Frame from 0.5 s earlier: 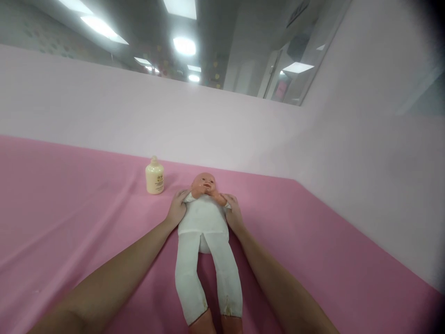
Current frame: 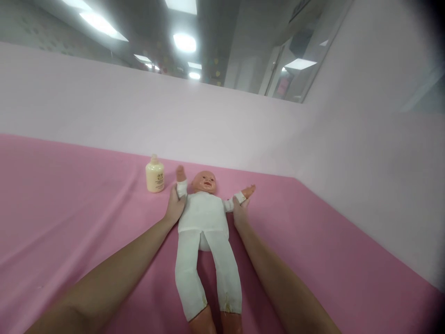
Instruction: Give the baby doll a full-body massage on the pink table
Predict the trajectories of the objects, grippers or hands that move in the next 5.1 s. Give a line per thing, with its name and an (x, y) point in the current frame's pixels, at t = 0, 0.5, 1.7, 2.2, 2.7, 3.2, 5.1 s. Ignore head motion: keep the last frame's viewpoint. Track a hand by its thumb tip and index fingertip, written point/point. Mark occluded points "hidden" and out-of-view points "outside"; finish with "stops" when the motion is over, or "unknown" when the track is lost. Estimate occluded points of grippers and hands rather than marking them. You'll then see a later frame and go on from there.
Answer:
left hand: (184, 195)/(181, 183) (183, 189)/(175, 178) (181, 196)/(183, 185) (183, 195)/(181, 184) (169, 188)/(160, 180) (192, 196)/(191, 186) (176, 191)/(160, 180)

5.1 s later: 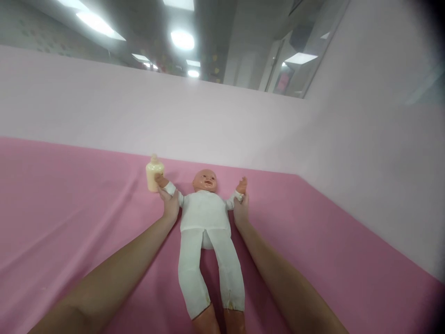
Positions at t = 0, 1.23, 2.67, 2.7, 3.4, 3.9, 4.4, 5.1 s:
right hand: (235, 197)/(240, 189) (233, 197)/(237, 188) (232, 197)/(234, 188) (231, 198)/(232, 188) (236, 198)/(241, 191) (229, 199)/(229, 188) stops

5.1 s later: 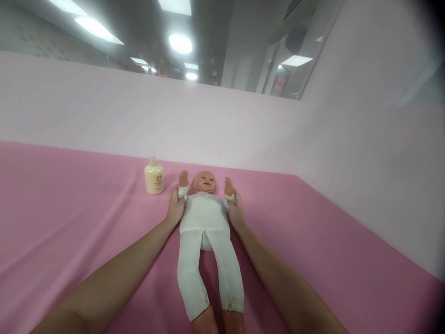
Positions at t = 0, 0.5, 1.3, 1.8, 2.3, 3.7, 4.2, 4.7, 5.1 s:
left hand: (184, 197)/(183, 185) (185, 201)/(188, 190) (183, 199)/(181, 190) (181, 196)/(177, 189) (177, 194)/(171, 185) (186, 200)/(191, 187) unknown

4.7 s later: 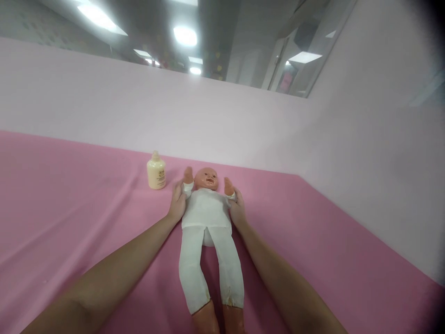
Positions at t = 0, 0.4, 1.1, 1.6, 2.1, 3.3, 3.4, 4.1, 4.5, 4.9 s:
left hand: (185, 193)/(186, 179) (188, 194)/(187, 182) (187, 194)/(186, 185) (187, 195)/(185, 185) (188, 195)/(185, 187) (185, 194)/(182, 187) (184, 194)/(180, 186) (186, 194)/(185, 187) (186, 195)/(183, 187) (187, 197)/(181, 180)

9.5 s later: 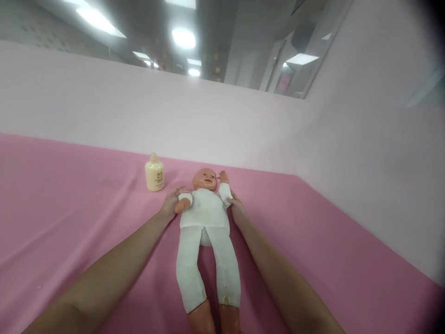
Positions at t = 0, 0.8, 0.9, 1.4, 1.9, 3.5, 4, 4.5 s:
right hand: (228, 199)/(225, 189) (227, 197)/(226, 189) (227, 196)/(229, 186) (223, 196)/(225, 185) (224, 196)/(222, 189) (229, 197)/(236, 184) (228, 196)/(224, 198) (226, 197)/(225, 193)

